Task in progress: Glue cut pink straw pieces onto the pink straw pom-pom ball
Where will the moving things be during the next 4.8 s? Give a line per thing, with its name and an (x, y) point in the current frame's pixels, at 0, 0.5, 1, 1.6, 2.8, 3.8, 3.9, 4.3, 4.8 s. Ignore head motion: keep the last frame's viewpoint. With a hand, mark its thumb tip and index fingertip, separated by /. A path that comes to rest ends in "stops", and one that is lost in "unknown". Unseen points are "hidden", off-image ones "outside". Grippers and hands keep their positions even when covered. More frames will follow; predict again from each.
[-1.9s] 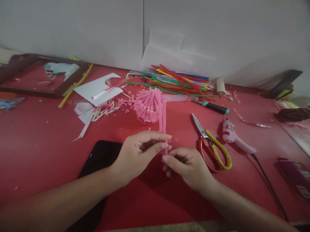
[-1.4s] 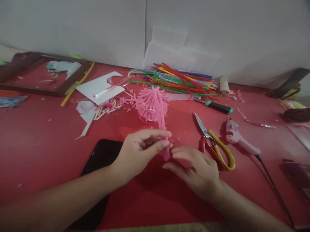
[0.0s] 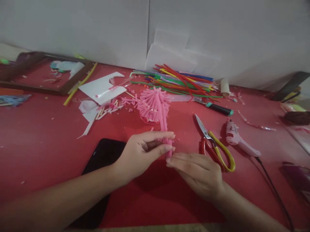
bunch of pink straws: (165, 128) (166, 129) (166, 129) (169, 130) (174, 143) (175, 145) (174, 144) (167, 136) (165, 133)
scissors with red and yellow handles: (211, 141) (211, 141) (211, 141) (210, 141) (222, 176) (222, 177) (222, 176) (213, 155) (209, 146)
left hand: (173, 149)/(175, 136) (172, 151)/(175, 134) (173, 150)/(174, 135) (175, 153)/(176, 137) (175, 166)/(179, 150) (177, 170)/(181, 151) (177, 168)/(180, 148) (172, 156)/(172, 134) (167, 152)/(172, 131)
right hand: (178, 166)/(166, 165) (179, 164)/(166, 164) (176, 165)/(168, 162) (217, 160)/(222, 163) (219, 187)/(237, 180) (224, 183)/(244, 183) (225, 182)/(245, 181) (218, 161)/(232, 166) (170, 157)/(172, 149)

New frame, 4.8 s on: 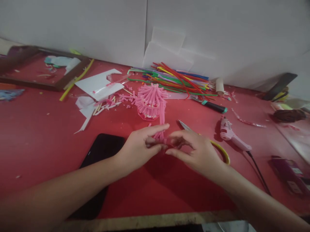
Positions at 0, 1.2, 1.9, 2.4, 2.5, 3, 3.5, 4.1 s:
bunch of pink straws: (162, 129) (169, 131) (169, 135) (170, 134) (171, 134) (174, 138) (171, 141) (164, 142)
left hand: (164, 147)/(169, 126) (168, 149)/(176, 142) (170, 155)/(178, 156) (172, 161)/(177, 161) (173, 163)/(178, 162) (174, 172)/(183, 172) (170, 139)/(163, 139) (170, 143)/(161, 132)
right hand: (167, 151)/(168, 143) (178, 131)/(179, 136) (172, 137)/(174, 142) (174, 148)/(164, 143) (174, 149)/(164, 143) (171, 159)/(172, 154) (169, 154)/(169, 152) (165, 152)/(172, 149)

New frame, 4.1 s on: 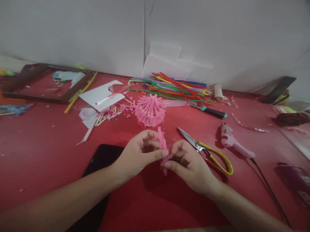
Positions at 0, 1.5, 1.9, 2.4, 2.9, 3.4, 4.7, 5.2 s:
bunch of pink straws: (164, 151) (162, 146) (160, 145) (160, 144) (159, 143) (161, 143) (165, 150) (167, 154)
scissors with red and yellow handles: (204, 149) (204, 149) (204, 149) (204, 149) (204, 149) (204, 149) (214, 161) (223, 170)
left hand: (170, 154)/(161, 141) (169, 152)/(161, 130) (168, 150)/(158, 135) (166, 149)/(155, 137) (166, 147)/(152, 137) (167, 150)/(168, 143) (169, 158)/(170, 149) (171, 163)/(174, 152)
right hand: (164, 163)/(172, 159) (167, 173)/(159, 168) (165, 174)/(162, 167) (172, 168)/(163, 169) (167, 171)/(159, 166) (166, 168)/(159, 168) (216, 169)/(226, 168) (222, 176)/(232, 177)

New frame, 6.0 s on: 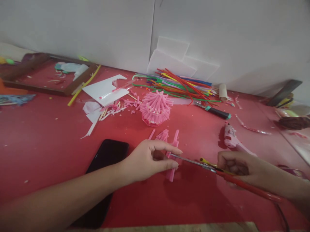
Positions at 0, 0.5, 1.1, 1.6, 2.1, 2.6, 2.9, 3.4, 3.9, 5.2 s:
bunch of pink straws: (173, 156) (174, 157) (168, 146) (171, 150) (168, 147) (170, 159) (170, 152) (170, 153) (168, 154) (166, 141)
scissors with red and yellow handles: (218, 171) (214, 172) (215, 159) (208, 149) stops
left hand: (180, 167)/(180, 156) (179, 169)/(180, 157) (171, 155)/(175, 141) (172, 159)/(180, 150) (171, 155)/(175, 145) (173, 156)/(177, 145) (171, 148)/(167, 131) (175, 150)/(167, 137) (173, 145)/(167, 140) (176, 145)/(169, 147)
right hand: (219, 180)/(226, 177) (214, 182)/(226, 185) (211, 166)/(227, 172) (191, 144)/(188, 144) (191, 123)/(194, 127) (185, 128)/(182, 129) (175, 143)/(176, 144) (171, 149)/(171, 147) (173, 148)/(175, 147) (174, 157)/(170, 154)

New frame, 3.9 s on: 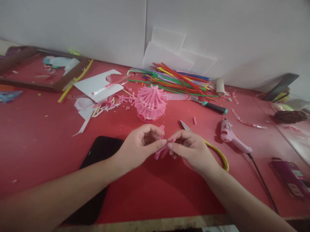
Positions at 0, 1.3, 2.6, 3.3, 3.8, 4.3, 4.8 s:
bunch of pink straws: (162, 150) (161, 137) (164, 141) (162, 140) (164, 149) stops
left hand: (168, 141)/(161, 136) (170, 140)/(164, 143) (174, 151)/(168, 154) (165, 137)/(157, 136) (169, 144)/(166, 144) (167, 150)/(170, 153) (168, 150)/(168, 151)
right hand: (168, 144)/(170, 142) (168, 152)/(165, 150) (165, 157)/(169, 158) (165, 148)/(165, 153) (165, 142)/(171, 135) unknown

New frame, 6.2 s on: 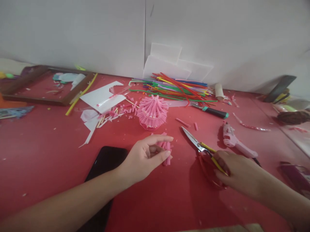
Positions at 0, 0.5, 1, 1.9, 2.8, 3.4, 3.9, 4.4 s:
bunch of pink straws: (167, 154) (170, 158) (171, 160) (172, 165) (170, 162) (175, 186) (166, 155) (166, 154)
scissors with red and yellow handles: (205, 152) (230, 170) (228, 168) (224, 170) (217, 161) (204, 158) stops
left hand: (171, 153)/(173, 141) (173, 160)/(175, 146) (175, 162)/(178, 148) (177, 166)/(181, 152) (174, 164)/(173, 139) (182, 192)/(190, 156) (172, 154)/(167, 135) (168, 149)/(164, 131)
right hand: (218, 168)/(219, 166) (232, 180)/(244, 179) (228, 173)/(240, 174) (228, 179)/(239, 175) (221, 168)/(234, 171) (183, 158)/(182, 158) (133, 90)/(140, 100) (177, 104)/(179, 106)

